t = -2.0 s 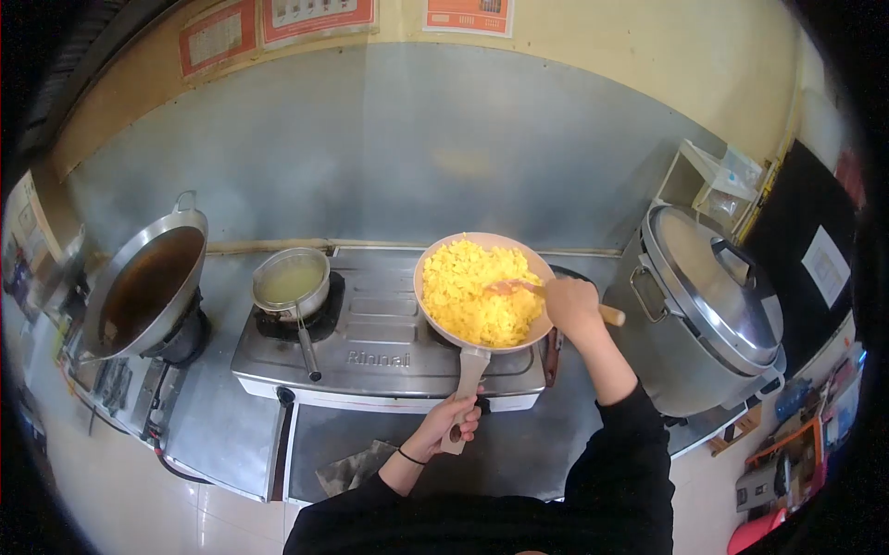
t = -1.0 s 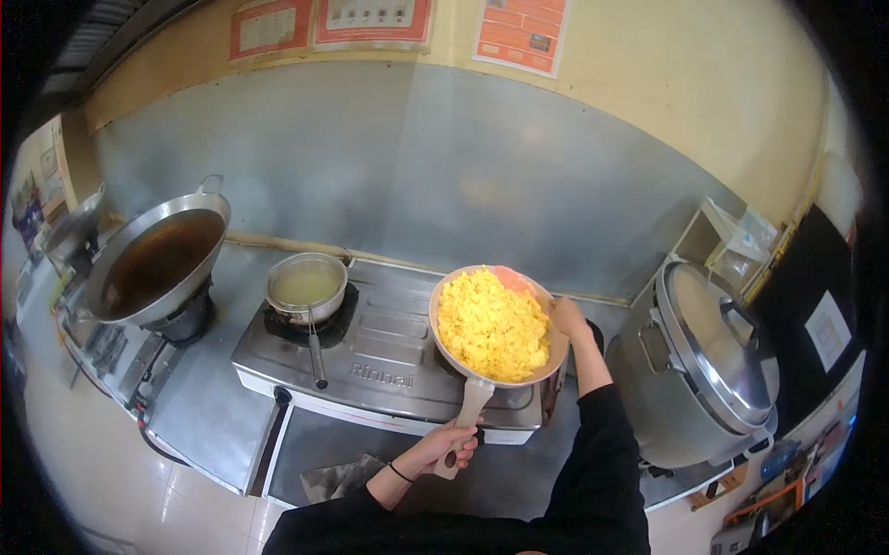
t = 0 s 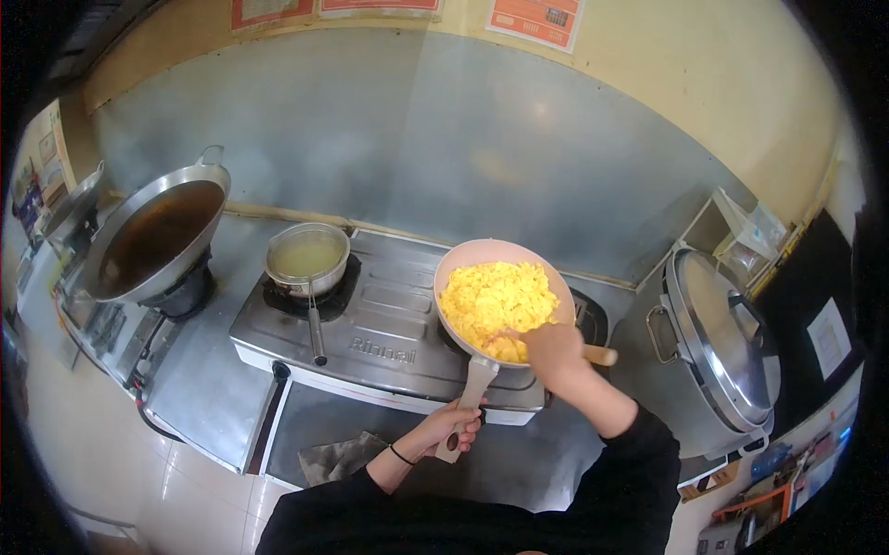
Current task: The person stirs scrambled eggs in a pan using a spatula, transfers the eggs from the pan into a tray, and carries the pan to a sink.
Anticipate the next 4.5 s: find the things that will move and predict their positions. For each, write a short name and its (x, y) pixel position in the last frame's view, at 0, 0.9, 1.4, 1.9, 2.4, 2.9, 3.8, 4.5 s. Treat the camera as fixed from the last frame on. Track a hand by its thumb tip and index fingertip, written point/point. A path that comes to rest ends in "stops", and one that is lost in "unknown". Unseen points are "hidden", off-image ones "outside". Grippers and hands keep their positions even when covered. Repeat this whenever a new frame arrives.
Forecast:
spatula with wooden handle: (549, 345) (540, 302) (539, 337) (579, 285) (531, 338) (546, 327) (536, 357) (560, 346)
right hand: (536, 344)/(539, 348) (538, 306)/(542, 309) (529, 333)/(532, 337) (582, 285)/(583, 288) (534, 341)/(526, 322) (544, 326)/(545, 327) (528, 348)/(530, 352) (548, 337)/(549, 343)

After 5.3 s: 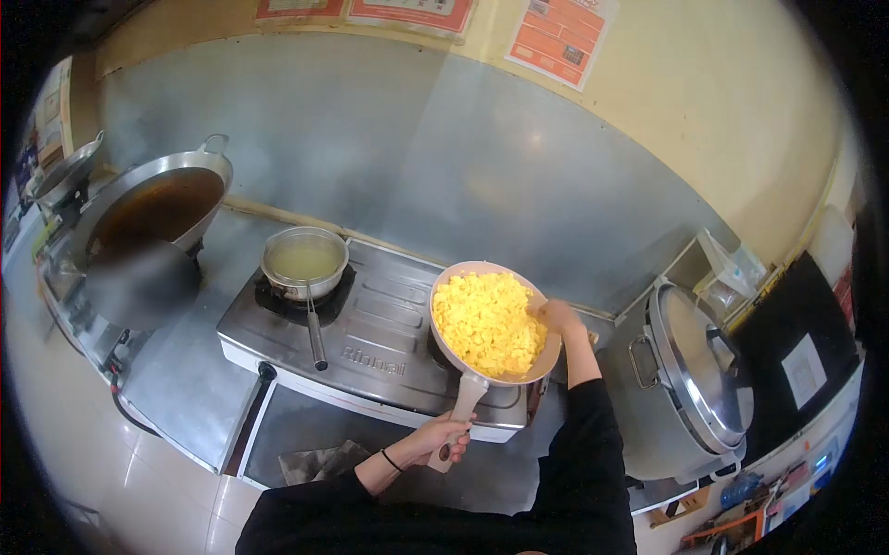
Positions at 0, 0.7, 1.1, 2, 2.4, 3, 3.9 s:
spatula with wooden handle: (554, 318) (545, 356) (539, 350) (558, 335) (525, 327) (551, 318) (536, 346)
right hand: (535, 311)/(544, 313) (565, 377)/(551, 353) (526, 342)/(522, 339) (557, 332)/(558, 336) (517, 327)/(517, 328) (537, 311)/(542, 312) (532, 345)/(527, 330)

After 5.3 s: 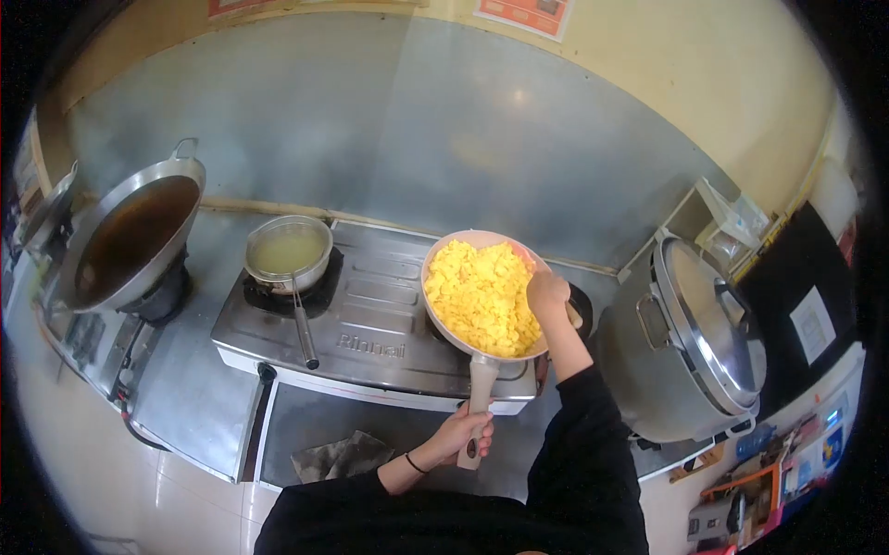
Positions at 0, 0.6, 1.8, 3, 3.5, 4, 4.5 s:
beige frying pan of scrambled eggs: (488, 296) (491, 295) (496, 298) (498, 298) (502, 300) (507, 301) (514, 302)
spatula with wooden handle: (546, 283) (530, 311) (551, 294) (570, 311) (563, 349) (584, 346) (559, 313)
left hand: (490, 416)/(495, 402) (478, 411)/(484, 399) (478, 408)/(486, 399) stops
right hand: (536, 284)/(538, 286) (538, 315)/(522, 300) (531, 286)/(534, 292) (564, 306)/(564, 306) (556, 343)/(562, 345) (577, 345)/(577, 345) (543, 305)/(550, 312)

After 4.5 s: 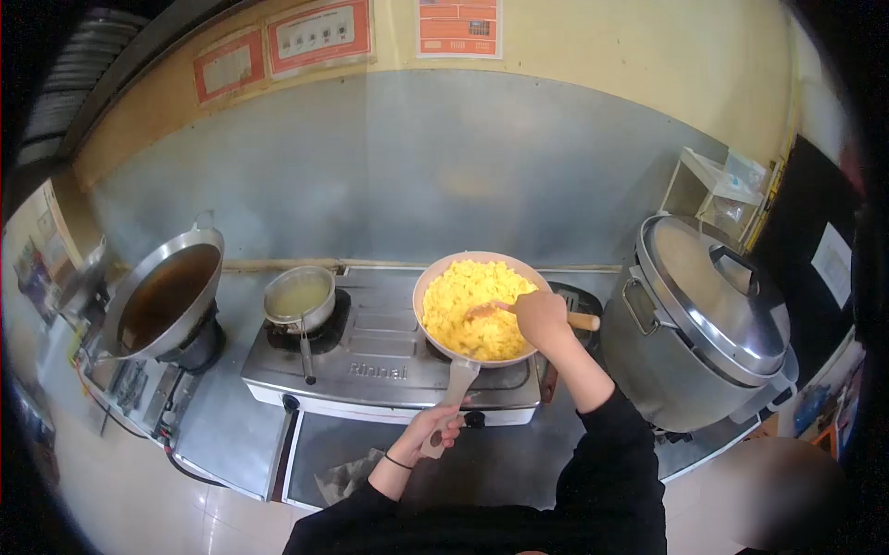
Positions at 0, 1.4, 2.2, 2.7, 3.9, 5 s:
beige frying pan of scrambled eggs: (482, 309) (489, 309) (484, 314) (485, 317) (452, 320) (446, 318)
spatula with wooden handle: (531, 314) (556, 323) (553, 316) (530, 336) (513, 364) (494, 347)
right hand: (512, 308)/(523, 314) (540, 328)/(537, 315) (543, 313)/(547, 314) (521, 333)/(518, 328) (535, 388)/(545, 387) (495, 410)/(510, 395)

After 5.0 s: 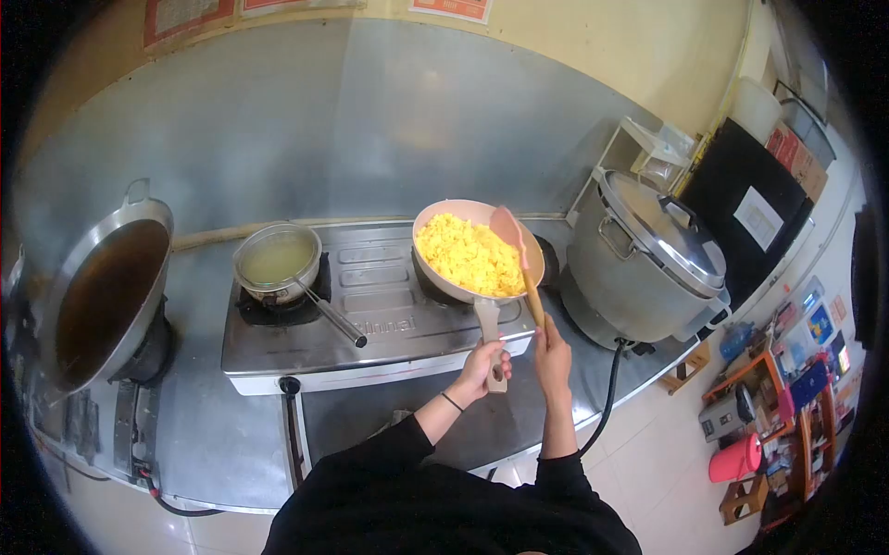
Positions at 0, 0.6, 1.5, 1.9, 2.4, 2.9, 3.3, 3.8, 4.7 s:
spatula with wooden handle: (526, 275) (529, 295) (548, 263) (521, 265) (522, 286) (530, 286) (518, 258) (504, 270) (477, 259)
right hand: (541, 330)/(546, 316) (560, 305)/(554, 300) (557, 266)/(569, 273) (531, 278)/(534, 271) (549, 321)/(547, 298) (569, 300)/(556, 284) (540, 271)/(534, 263) (520, 280)/(518, 279) (477, 283)/(479, 282)

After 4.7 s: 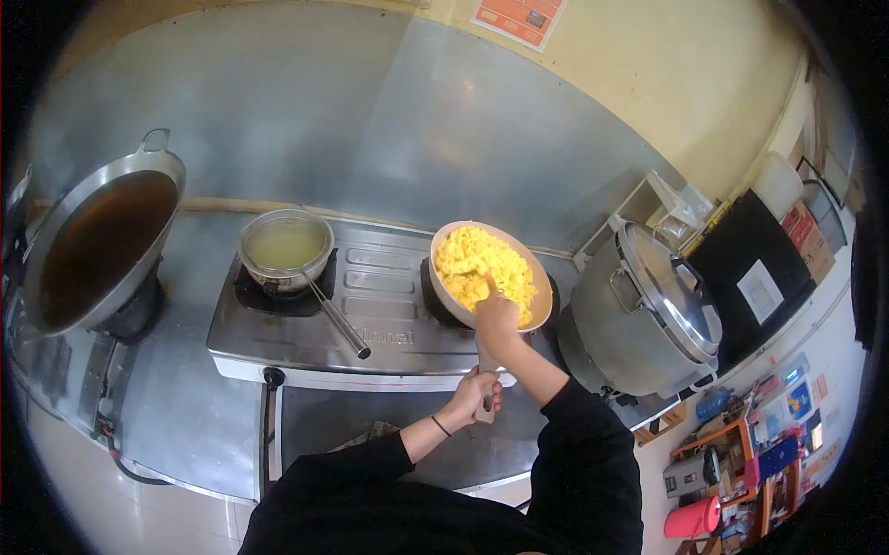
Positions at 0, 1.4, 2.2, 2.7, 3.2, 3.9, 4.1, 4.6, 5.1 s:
spatula with wooden handle: (490, 287) (512, 279) (532, 285) (479, 282) (559, 273) (521, 292) (524, 321) (556, 290) (535, 286)
right hand: (486, 312)/(488, 311) (548, 308)/(537, 288) (550, 297)/(548, 292) (480, 310)/(482, 309) (577, 290)/(577, 289) (561, 320)/(548, 300) (550, 342)/(531, 319) (594, 312)/(588, 295) (552, 297)/(552, 296)

